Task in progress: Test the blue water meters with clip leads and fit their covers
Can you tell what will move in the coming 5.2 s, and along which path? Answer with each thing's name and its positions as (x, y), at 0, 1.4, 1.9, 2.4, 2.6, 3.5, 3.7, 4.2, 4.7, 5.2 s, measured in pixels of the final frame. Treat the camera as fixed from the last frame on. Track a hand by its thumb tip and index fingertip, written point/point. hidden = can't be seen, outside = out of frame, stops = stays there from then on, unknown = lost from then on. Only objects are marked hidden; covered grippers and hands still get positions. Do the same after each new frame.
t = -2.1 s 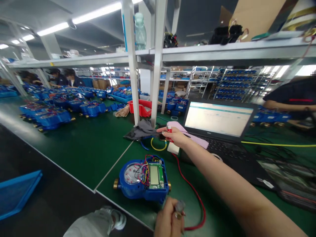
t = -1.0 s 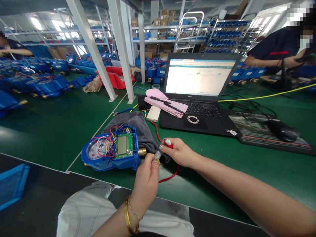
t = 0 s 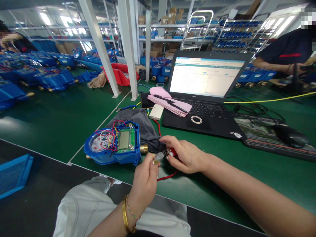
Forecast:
gray cloth: (142, 126) (141, 126) (142, 126) (143, 126) (142, 126) (129, 120) stops
small red box: (172, 153) (171, 153) (173, 149) (177, 144) (173, 146) (174, 131) stops
red test lead with pin probe: (159, 158) (159, 157) (159, 156) (159, 156) (160, 156) (162, 196) (154, 184) (122, 140) (123, 142) (122, 145)
left hand: (156, 159)/(158, 169) (155, 158)/(158, 169) (156, 158)/(159, 168) (157, 157)/(160, 165) (158, 158)/(161, 165) (151, 189)/(167, 183) (141, 192)/(151, 175) (118, 157)/(111, 132) (120, 158)/(112, 139) (121, 158)/(111, 141)
right hand: (168, 157)/(159, 141) (167, 157)/(158, 146) (164, 156)/(161, 142) (165, 147)/(168, 150) (160, 148)/(166, 153) (163, 171)/(152, 189) (161, 189)/(152, 181) (118, 145)/(118, 142) (120, 146)/(119, 145) (120, 147)/(119, 147)

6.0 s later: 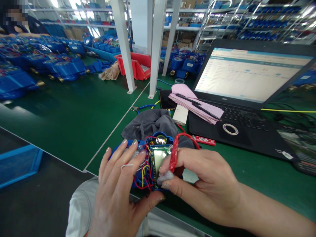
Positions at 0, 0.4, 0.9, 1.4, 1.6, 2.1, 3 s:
left hand: (158, 182)/(144, 156) (154, 181)/(144, 156) (150, 178)/(142, 155) (156, 181)/(144, 157) (158, 180)/(146, 157) (152, 178)/(144, 154) (151, 178)/(144, 154)
right hand: (164, 176)/(166, 180) (168, 178)/(170, 187) (169, 176)/(172, 185) (167, 177)/(165, 182) (167, 177)/(166, 182) (167, 179)/(168, 183) (169, 180)/(170, 186)

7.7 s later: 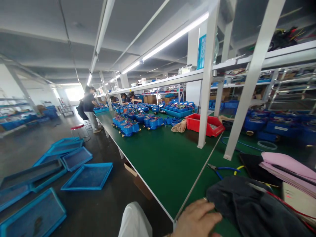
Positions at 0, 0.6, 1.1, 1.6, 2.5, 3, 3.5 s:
blue water meter: (131, 129) (131, 129) (130, 127) (138, 133) hidden hidden hidden
left hand: (213, 225)/(209, 204) (125, 129)/(123, 129) (126, 122)/(126, 123) (131, 123)/(132, 127) unknown

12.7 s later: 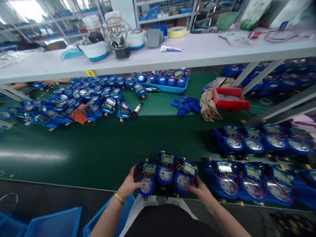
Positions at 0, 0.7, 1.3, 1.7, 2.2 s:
blue water meter: (147, 178) (158, 177) (156, 181) (150, 177) (151, 176)
blue water meter: (166, 169) (177, 165) (175, 169) (173, 176) (172, 177)
blue water meter: (185, 176) (199, 179) (193, 178) stops
left hand: (145, 177)/(143, 165) (156, 179)/(150, 165) (153, 182)/(149, 166) (147, 182)/(144, 164) (143, 178)/(144, 163)
right hand: (187, 183)/(186, 173) (200, 193)/(201, 178) (177, 162)/(174, 148) (177, 169)/(173, 160) (179, 172)/(175, 159)

